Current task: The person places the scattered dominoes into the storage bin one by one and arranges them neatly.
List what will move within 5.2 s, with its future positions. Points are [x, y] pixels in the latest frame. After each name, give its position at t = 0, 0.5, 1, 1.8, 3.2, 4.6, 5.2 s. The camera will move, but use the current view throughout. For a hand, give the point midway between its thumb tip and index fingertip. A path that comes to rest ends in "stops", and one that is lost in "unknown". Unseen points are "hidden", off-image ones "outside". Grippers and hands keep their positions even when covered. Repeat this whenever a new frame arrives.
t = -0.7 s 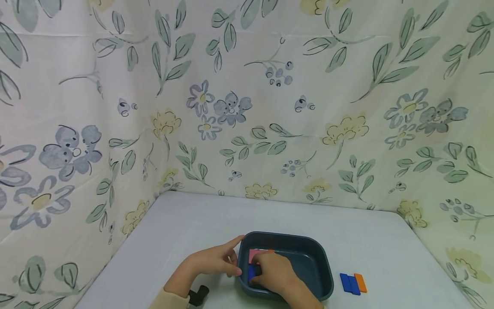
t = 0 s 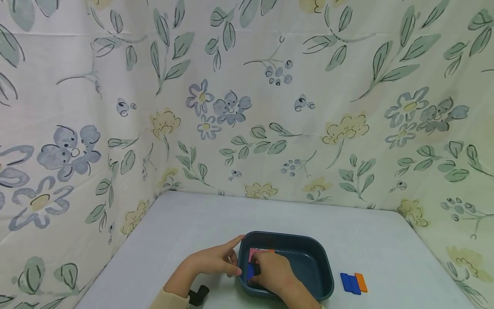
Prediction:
blue domino: [347, 282] [347, 282] [347, 282] hidden [346, 281] [332, 261] [299, 260]
right hand: [250, 276] [249, 276] [262, 268] [312, 266] [344, 285] [330, 264] [296, 264]

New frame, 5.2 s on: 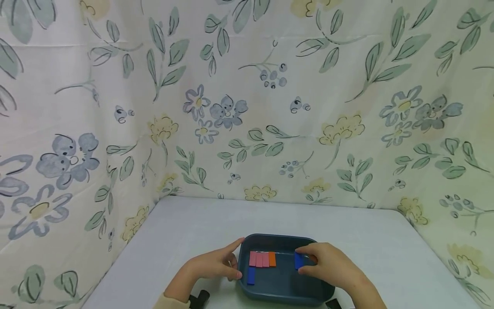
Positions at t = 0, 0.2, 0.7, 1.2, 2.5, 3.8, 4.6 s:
blue domino: [299, 262] [289, 263] [267, 271] [259, 276] stops
right hand: [296, 265] [287, 266] [265, 275] [258, 281] [259, 281] [321, 253] [350, 275]

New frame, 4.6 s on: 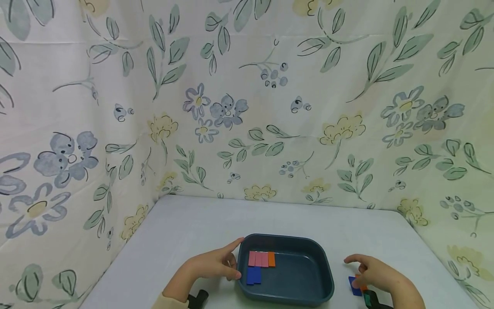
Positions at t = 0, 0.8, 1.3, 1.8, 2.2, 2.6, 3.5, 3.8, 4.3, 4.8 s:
blue domino: [354, 287] [354, 285] [351, 280] [348, 270] [339, 257] [324, 257] [285, 271] [280, 272] [271, 273] [265, 277]
right hand: [349, 276] [354, 283] [352, 284] [348, 274] [339, 261] [325, 262] [286, 275] [280, 276] [272, 277] [266, 282]

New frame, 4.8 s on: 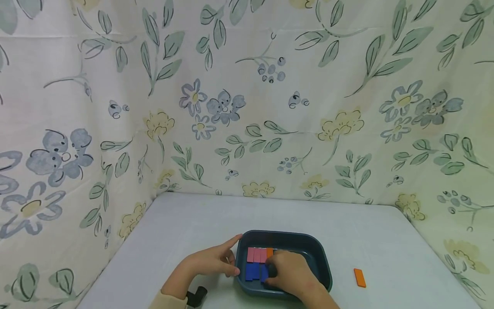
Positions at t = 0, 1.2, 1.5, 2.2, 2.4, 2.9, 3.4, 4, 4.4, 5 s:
right hand: [265, 278] [264, 275] [271, 274] [295, 257] [310, 252] [338, 258] [355, 280] [371, 289] [369, 288] [362, 279]

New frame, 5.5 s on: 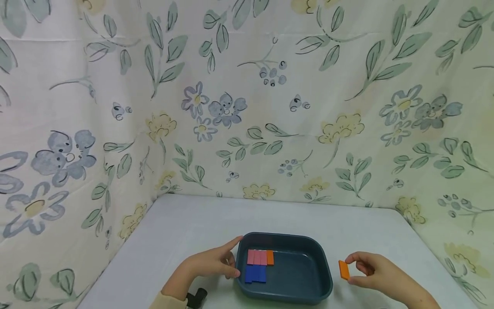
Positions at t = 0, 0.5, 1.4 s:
orange domino: [344, 270] [323, 265] [277, 269]
right hand: [349, 274] [328, 269] [278, 274]

